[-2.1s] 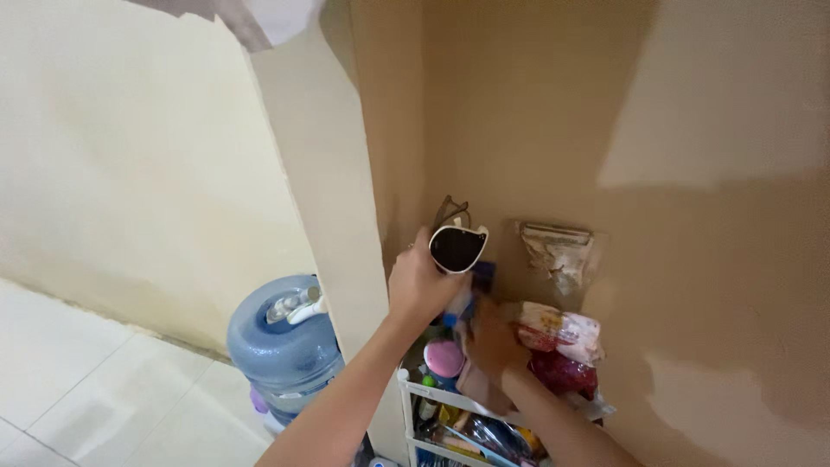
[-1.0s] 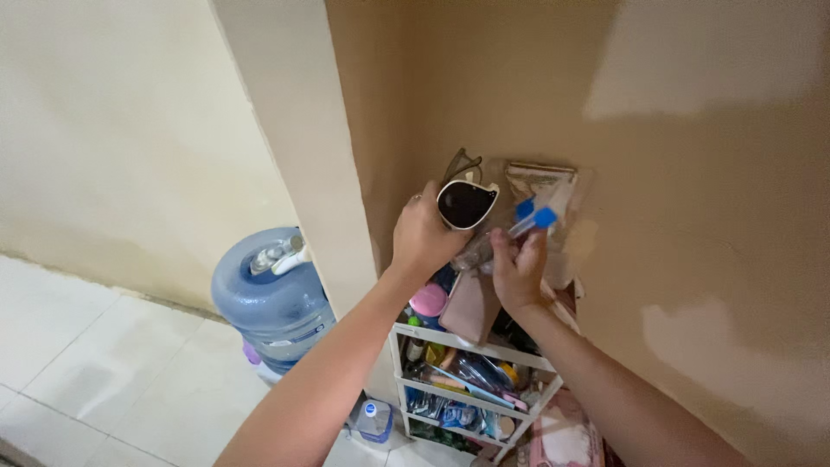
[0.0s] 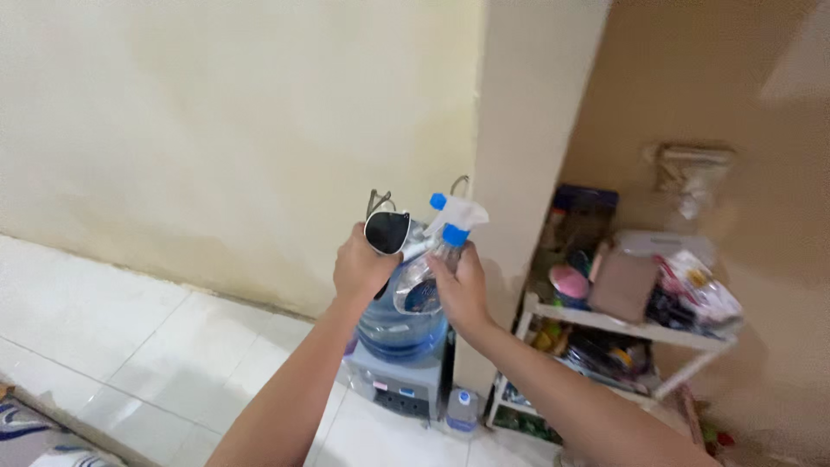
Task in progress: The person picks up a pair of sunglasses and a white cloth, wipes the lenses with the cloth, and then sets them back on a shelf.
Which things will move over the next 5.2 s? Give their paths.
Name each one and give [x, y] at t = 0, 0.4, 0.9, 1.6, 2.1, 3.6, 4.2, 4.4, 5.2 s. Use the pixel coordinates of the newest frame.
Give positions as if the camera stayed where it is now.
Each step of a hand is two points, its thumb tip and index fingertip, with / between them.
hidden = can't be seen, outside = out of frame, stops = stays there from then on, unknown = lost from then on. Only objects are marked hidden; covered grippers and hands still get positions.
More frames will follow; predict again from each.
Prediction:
white-framed sunglasses bunched with eyeglasses: [386, 231] [347, 225] [363, 218] [392, 229] [395, 231] hidden hidden hidden [355, 225]
clear spray bottle with blue collar: [431, 270] [399, 253] [381, 262] [374, 254] [368, 248] [367, 249] [362, 248] [370, 235] [370, 235]
left hand: [400, 257]/[373, 232] [362, 249]/[334, 235] [368, 243]/[352, 227] [394, 252]/[383, 229] [395, 248]/[387, 229] [371, 227]/[384, 220] [372, 225]/[380, 205] [383, 209]/[388, 177] [531, 293]/[563, 252]
right hand: [430, 257]/[445, 243] [387, 232]/[413, 233] [374, 234]/[396, 243] [367, 225]/[389, 242] [364, 219]/[396, 230] [363, 223]/[384, 229] [369, 220]/[390, 218] [378, 217]/[404, 201] [549, 314]/[571, 275]

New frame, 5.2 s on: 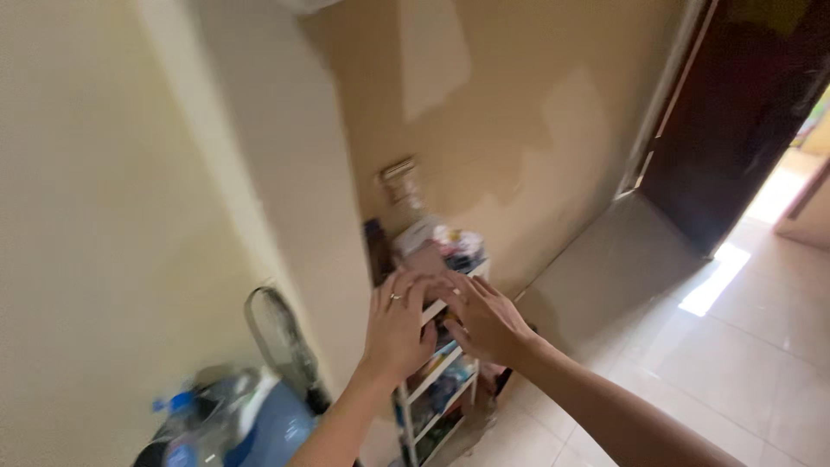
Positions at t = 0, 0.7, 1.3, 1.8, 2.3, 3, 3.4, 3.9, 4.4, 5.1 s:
white and red plastic pack of cotton pads: [459, 244] [459, 244] [459, 244] [459, 244] [464, 224] [448, 213] [458, 204] [461, 170] [465, 180] [466, 175]
pinkish-brown wallet: [424, 261] [424, 261] [424, 261] [424, 261] [447, 264] [447, 270] [451, 241] [466, 173] stops
dark perfume bottle with black cap: hidden hidden hidden [485, 234] [485, 234] [485, 234] [485, 234] [485, 234] [487, 233] [469, 201]
left hand: [427, 326]/[425, 280] [456, 249]/[424, 224] [439, 217]/[414, 195] [427, 214]/[408, 199] [429, 263]/[413, 257] [433, 285]/[412, 263] [423, 241]/[406, 236] [397, 226]/[400, 231] [451, 290]/[443, 266] [439, 249]/[413, 236]
right hand: [447, 326]/[436, 290] [516, 271]/[498, 224] [477, 231]/[464, 199] [460, 244]/[437, 231] [452, 237]/[429, 224] [436, 215]/[423, 206] [441, 200]/[427, 211] [452, 167]/[430, 173] [459, 178]/[444, 178] [466, 176]/[448, 180]

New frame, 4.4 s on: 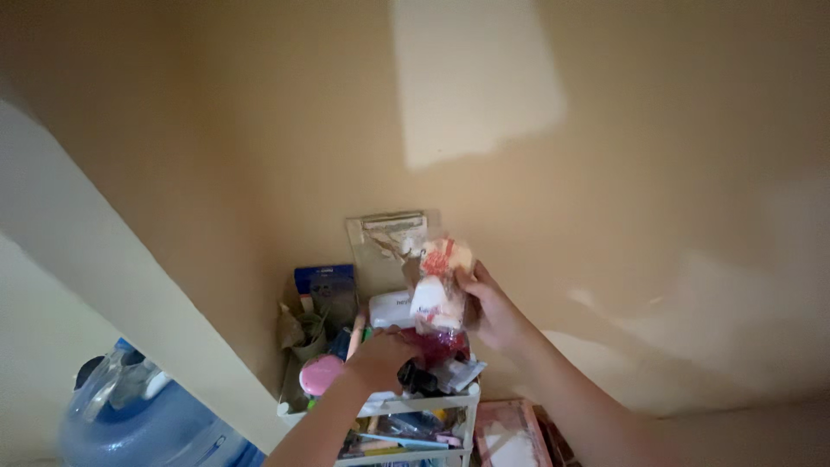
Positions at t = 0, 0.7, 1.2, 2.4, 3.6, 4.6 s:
white and red plastic pack of cotton pads: [441, 283] [444, 277] [458, 285] [407, 325] hidden [375, 363]
pinkish-brown wallet: [418, 275] [414, 277] [432, 280] [459, 322] [426, 357] [426, 357]
dark perfume bottle with black cap: [415, 376] [373, 328] [371, 315] [337, 286] [313, 319] [386, 451]
left hand: [396, 395]/[416, 358] [392, 343]/[379, 307] [388, 309]/[376, 291] [375, 279]/[353, 267] [371, 319]/[352, 287] [393, 441]/[398, 416]
right hand: [460, 270]/[450, 257] [469, 271]/[446, 265] [485, 281]/[467, 275] [411, 323]/[425, 298] [363, 345]/[382, 295] [421, 411]/[434, 377]

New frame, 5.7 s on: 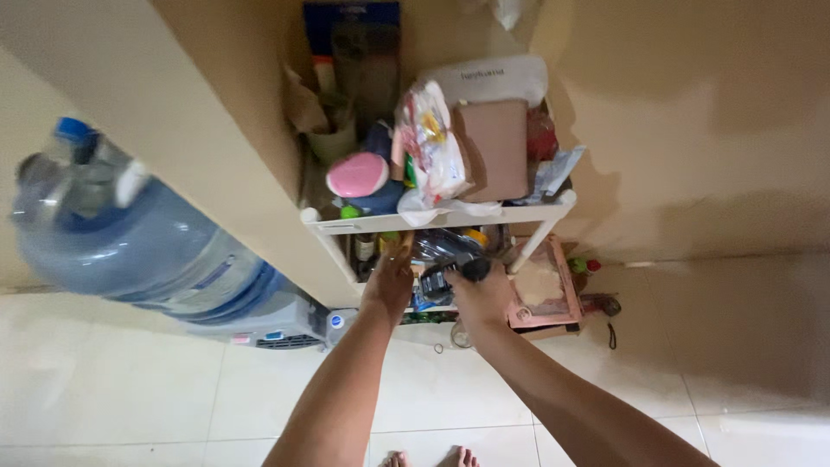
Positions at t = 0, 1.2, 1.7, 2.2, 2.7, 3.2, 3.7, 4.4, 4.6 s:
left hand: [399, 297]/[405, 264] [399, 280]/[402, 274] [394, 275]/[400, 263] [409, 288]/[403, 288] [420, 268]/[431, 247] [423, 251]/[423, 240] [425, 246]/[426, 238] [444, 266]/[455, 246] [461, 249]/[461, 246]
right hand: [448, 273]/[473, 262] [413, 249]/[428, 232] [395, 260]/[406, 247] [394, 254]/[402, 251] [465, 292]/[472, 256] [473, 278]/[485, 265] [473, 281]/[479, 269] [470, 253]/[470, 240] [475, 253]/[477, 243]

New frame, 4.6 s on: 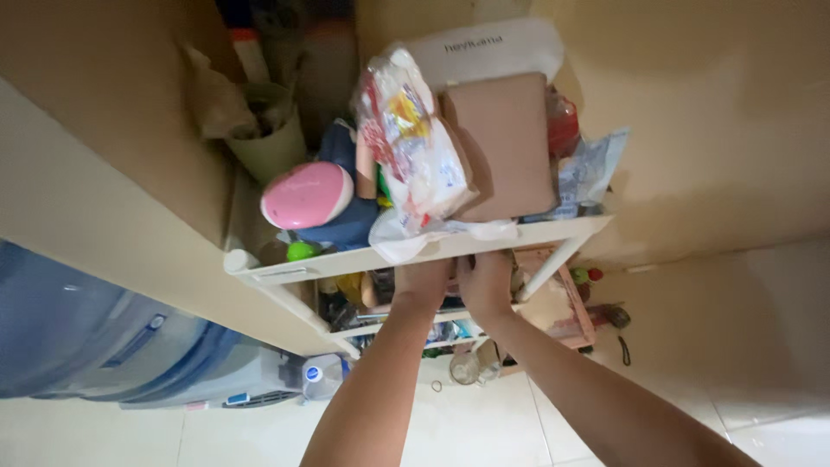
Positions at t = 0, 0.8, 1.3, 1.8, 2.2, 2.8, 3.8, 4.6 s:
small clear bottle: hidden [432, 276] [442, 301] [411, 287] hidden hidden hidden hidden
left hand: [445, 249]/[444, 245] [430, 295]/[407, 267] [435, 335]/[419, 300] [385, 311]/[380, 264] [395, 289]/[391, 260] [407, 300]/[394, 273] [397, 368]/[410, 280] [374, 121]/[444, 12]
right hand: [462, 252]/[464, 240] [472, 236]/[483, 224] [449, 265]/[430, 273] [407, 282]/[407, 262] [411, 255]/[409, 243] [402, 292]/[407, 245] [463, 354]/[467, 292] [536, 89]/outside

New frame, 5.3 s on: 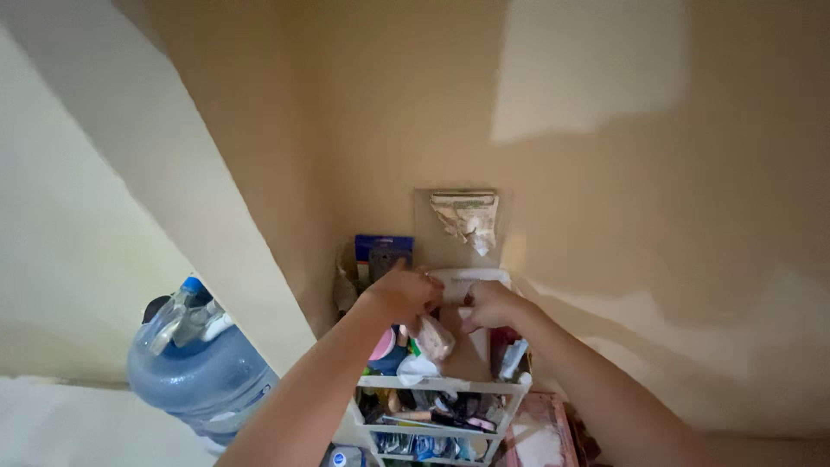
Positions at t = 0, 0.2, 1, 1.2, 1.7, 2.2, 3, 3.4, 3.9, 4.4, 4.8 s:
white and red plastic pack of cotton pads: [432, 333] [433, 326] [466, 243] [461, 262] [415, 264] [426, 279] [435, 285] [429, 282] [441, 279] [487, 272] [493, 295]
pinkish-brown wallet: [466, 345] [470, 344] [495, 259] [497, 257] [456, 247] [464, 265] [470, 273] [467, 268] [482, 271] [527, 267] [529, 286]
translucent white heykama case: [467, 279] [467, 279] [470, 288] [490, 288] [459, 286] [462, 302] [467, 330] [457, 324] [476, 328] [531, 326] [509, 353]
clear clipboard with torn paper: [462, 224] [462, 224] [462, 224] [462, 224] [462, 224] [462, 224] [462, 224] [466, 223] [456, 242] [445, 265] [434, 286]
left hand: [408, 334]/[429, 310] [410, 330]/[420, 300] [474, 239]/[452, 217] [472, 254]/[466, 247] [422, 249]/[422, 258] [424, 260]/[435, 271] [434, 268]/[449, 282] [429, 260]/[442, 271] [438, 254]/[453, 267] [478, 246]/[500, 263] [492, 271]/[501, 284]
right hand: [465, 331]/[469, 306] [466, 330]/[469, 312] [506, 228]/[495, 228] [500, 227]/[492, 228] [479, 318]/[483, 276] [474, 307]/[487, 269] [517, 327]/[528, 330] [497, 306]/[505, 307] [473, 275]/[464, 287] [517, 275]/[484, 286] [509, 296]/[492, 298]

